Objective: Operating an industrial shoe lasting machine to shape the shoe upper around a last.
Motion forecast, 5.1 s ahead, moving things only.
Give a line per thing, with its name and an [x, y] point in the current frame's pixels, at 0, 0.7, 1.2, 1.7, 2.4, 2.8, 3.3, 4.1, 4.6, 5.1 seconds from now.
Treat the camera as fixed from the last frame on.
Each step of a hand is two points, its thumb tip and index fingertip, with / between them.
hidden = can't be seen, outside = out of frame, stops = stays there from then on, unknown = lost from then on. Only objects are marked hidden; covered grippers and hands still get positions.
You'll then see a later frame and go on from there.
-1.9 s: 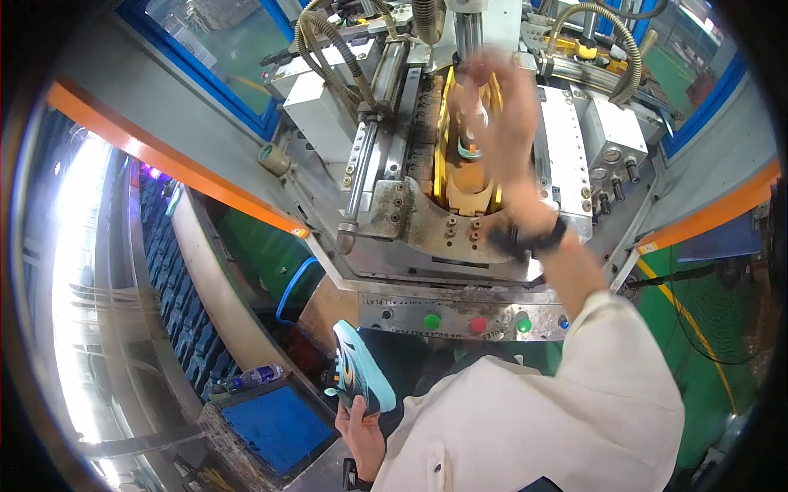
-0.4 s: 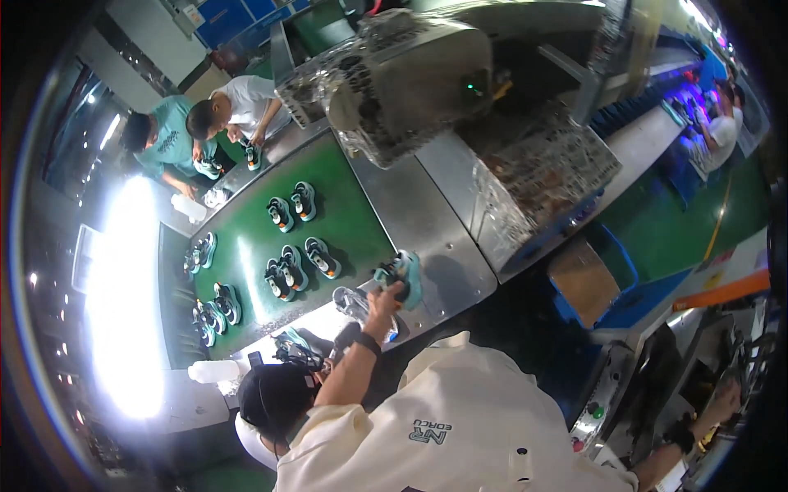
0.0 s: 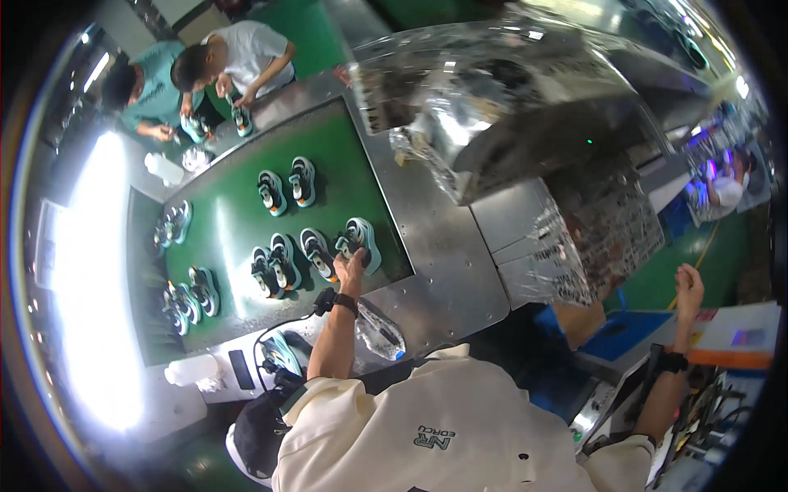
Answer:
teal and black sneaker: [358, 245] [317, 183] stops
teal and black sneaker: hidden hidden hidden outside [653, 238] [640, 221] [674, 232] outside outside [629, 473]
teal and black sneaker: hidden hidden hidden hidden hidden hidden [630, 481] [630, 481] [624, 466] [636, 451]
left hand: [361, 250]/[356, 253] [313, 166]/[295, 166] outside outside [599, 241]/[616, 199] [604, 256]/[619, 205] [613, 258]/[622, 225] [627, 478]/[636, 464] [621, 468]/[630, 456] [636, 447]/[637, 436]
right hand: [682, 273]/[684, 265] [662, 231]/[664, 230] [647, 219]/[645, 225] [640, 209]/[646, 205] [647, 269]/[665, 234] [641, 237]/[650, 205] [660, 250]/[677, 238] outside outside [633, 474]/[628, 480]

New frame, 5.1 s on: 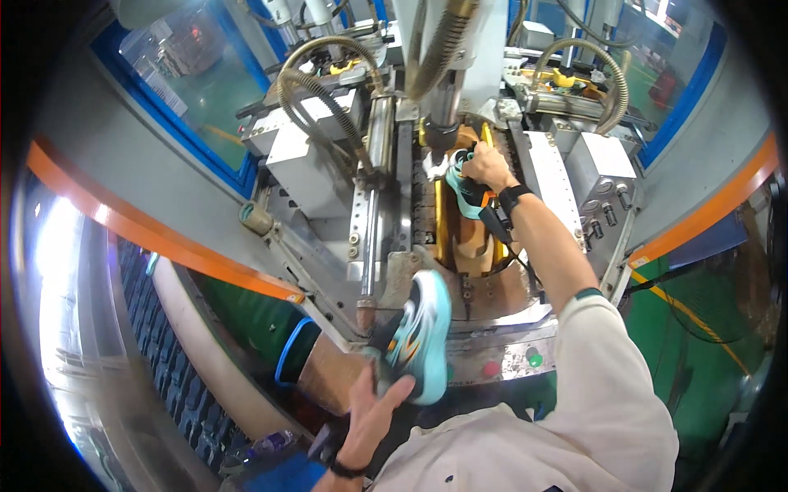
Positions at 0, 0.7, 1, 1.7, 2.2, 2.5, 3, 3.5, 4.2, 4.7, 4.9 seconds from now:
teal and black sneaker: [417, 338] [392, 433] [406, 449] [396, 491] outside outside outside stops
left hand: [407, 380]/[394, 358] [394, 463]/[382, 448] [408, 474]/[395, 461] outside outside outside unknown
right hand: [465, 169]/[477, 160] [420, 373]/[417, 366] [419, 373]/[416, 367] [409, 343]/[404, 338] outside [203, 454]/[201, 448] [222, 440]/[231, 431] [227, 471]/[234, 466] outside outside outside

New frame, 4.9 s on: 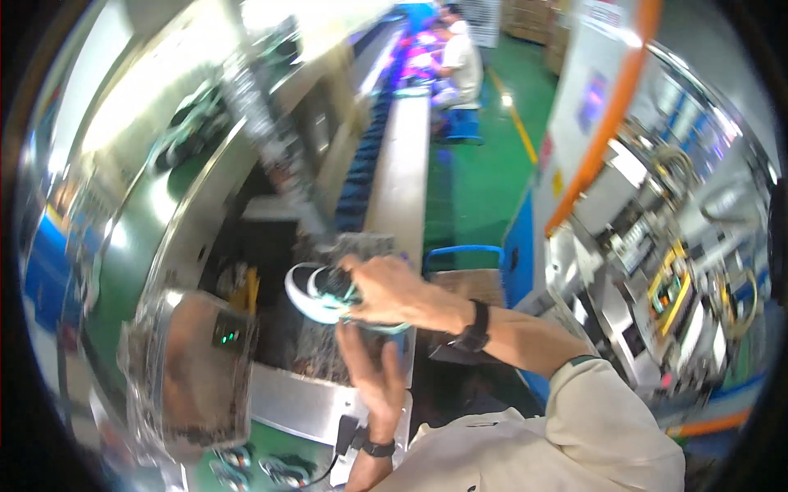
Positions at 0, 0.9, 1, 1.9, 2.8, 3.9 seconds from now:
teal and black sneaker: [339, 296] [695, 346] [701, 361] [654, 291] [664, 289] hidden
teal and black sneaker: [671, 289] [671, 289] [671, 287] [640, 290] [508, 412] [290, 470]
left hand: [389, 346]/[350, 322] [660, 299]/[647, 285] [661, 296]/[647, 278] [608, 313]/[599, 302] [489, 432]/[482, 425] [211, 477]/[203, 477]
right hand: [356, 308]/[353, 267] [697, 359]/[707, 351] [704, 370]/[714, 364] [662, 277]/[671, 281] [563, 342]/[562, 334] [382, 224]/[391, 220]

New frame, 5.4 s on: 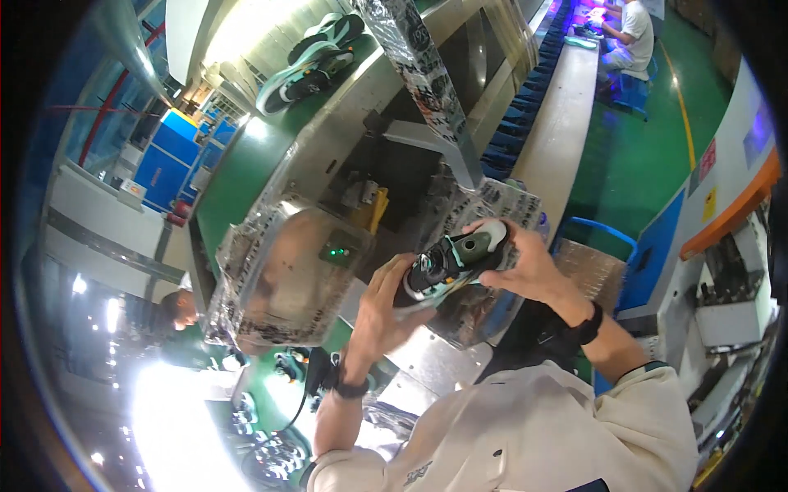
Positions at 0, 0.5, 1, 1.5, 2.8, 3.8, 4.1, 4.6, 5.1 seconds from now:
teal and black sneaker: [453, 262] [457, 275] [445, 262] [693, 395] [740, 383] [740, 395] hidden hidden hidden
teal and black sneaker: hidden hidden [738, 394] [738, 394] [731, 380] [534, 455] [391, 407] [286, 351] [264, 332]
left hand: [429, 312]/[406, 257] [458, 298]/[432, 261] [455, 291]/[424, 253] [678, 401]/[686, 375] [680, 379]/[684, 357] [510, 419]/[507, 414] [412, 380]/[412, 376] [321, 344]/[319, 347] [304, 327]/[296, 334]
right hand: [475, 283]/[472, 229] [458, 296]/[439, 259] [457, 287]/[455, 251] [676, 432]/[711, 398] [738, 378]/[744, 384] [654, 367]/[657, 361] [640, 258]/[642, 239] [233, 197]/[203, 162] [253, 127]/[214, 124]

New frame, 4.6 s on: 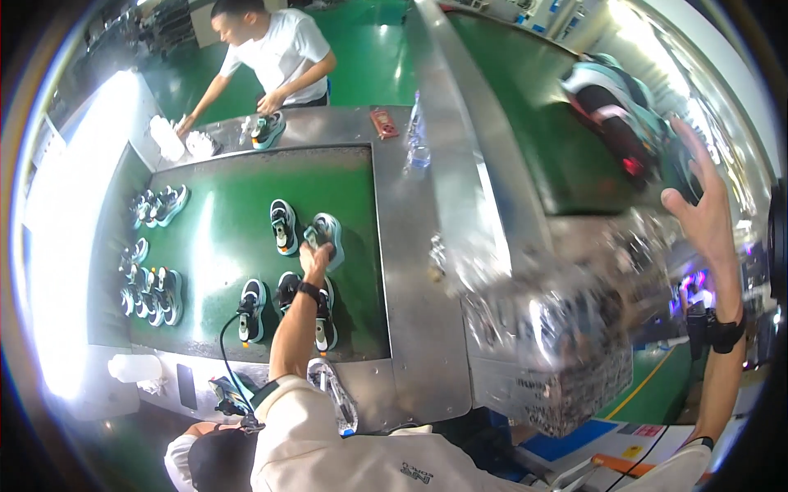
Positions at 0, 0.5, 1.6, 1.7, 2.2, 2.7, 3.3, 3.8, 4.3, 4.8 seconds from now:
teal and black sneaker: hidden hidden hidden hidden outside outside outside outside outside [450, 438]
teal and black sneaker: [324, 241] [314, 198] [316, 191] stops
teal and black sneaker: hidden [640, 103] [701, 122] [760, 189] outside outside outside outside outside outside
left hand: [326, 246]/[316, 244] [320, 206]/[303, 202] [384, 321]/[379, 304] [450, 383]/[455, 364] [645, 471]/[646, 470] outside outside outside outside [430, 429]/[428, 423]
right hand: [667, 191]/[681, 122] [660, 137]/[654, 78] [686, 138]/[706, 91] unknown

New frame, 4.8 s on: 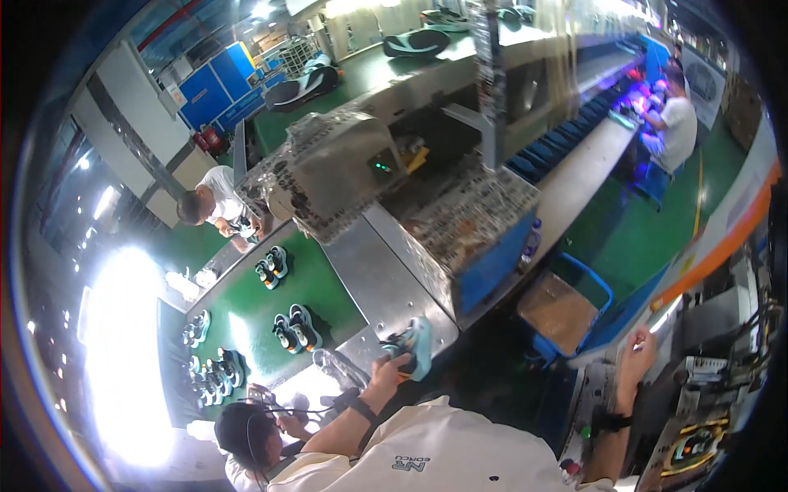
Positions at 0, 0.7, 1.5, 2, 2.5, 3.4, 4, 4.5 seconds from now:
teal and black sneaker: [410, 348] [293, 263] [284, 250] hidden hidden hidden hidden hidden
teal and black sneaker: hidden hidden hidden hidden hidden [699, 438] [686, 373] [598, 396]
teal and black sneaker: [299, 87] [299, 87] [313, 94] [378, 56] [672, 388] hidden [690, 434] [692, 441]
left hand: [406, 356]/[406, 354] [301, 270]/[291, 273] [325, 291]/[318, 292] [405, 165]/[422, 130] [658, 384]/[668, 374] [681, 439]/[685, 427] [626, 369]/[627, 358] [538, 394]/[538, 391]
right hand: [631, 339]/[637, 331] [322, 86]/[317, 58] [295, 102]/[304, 75] [381, 101]/[378, 17] [654, 410]/[681, 400] unknown

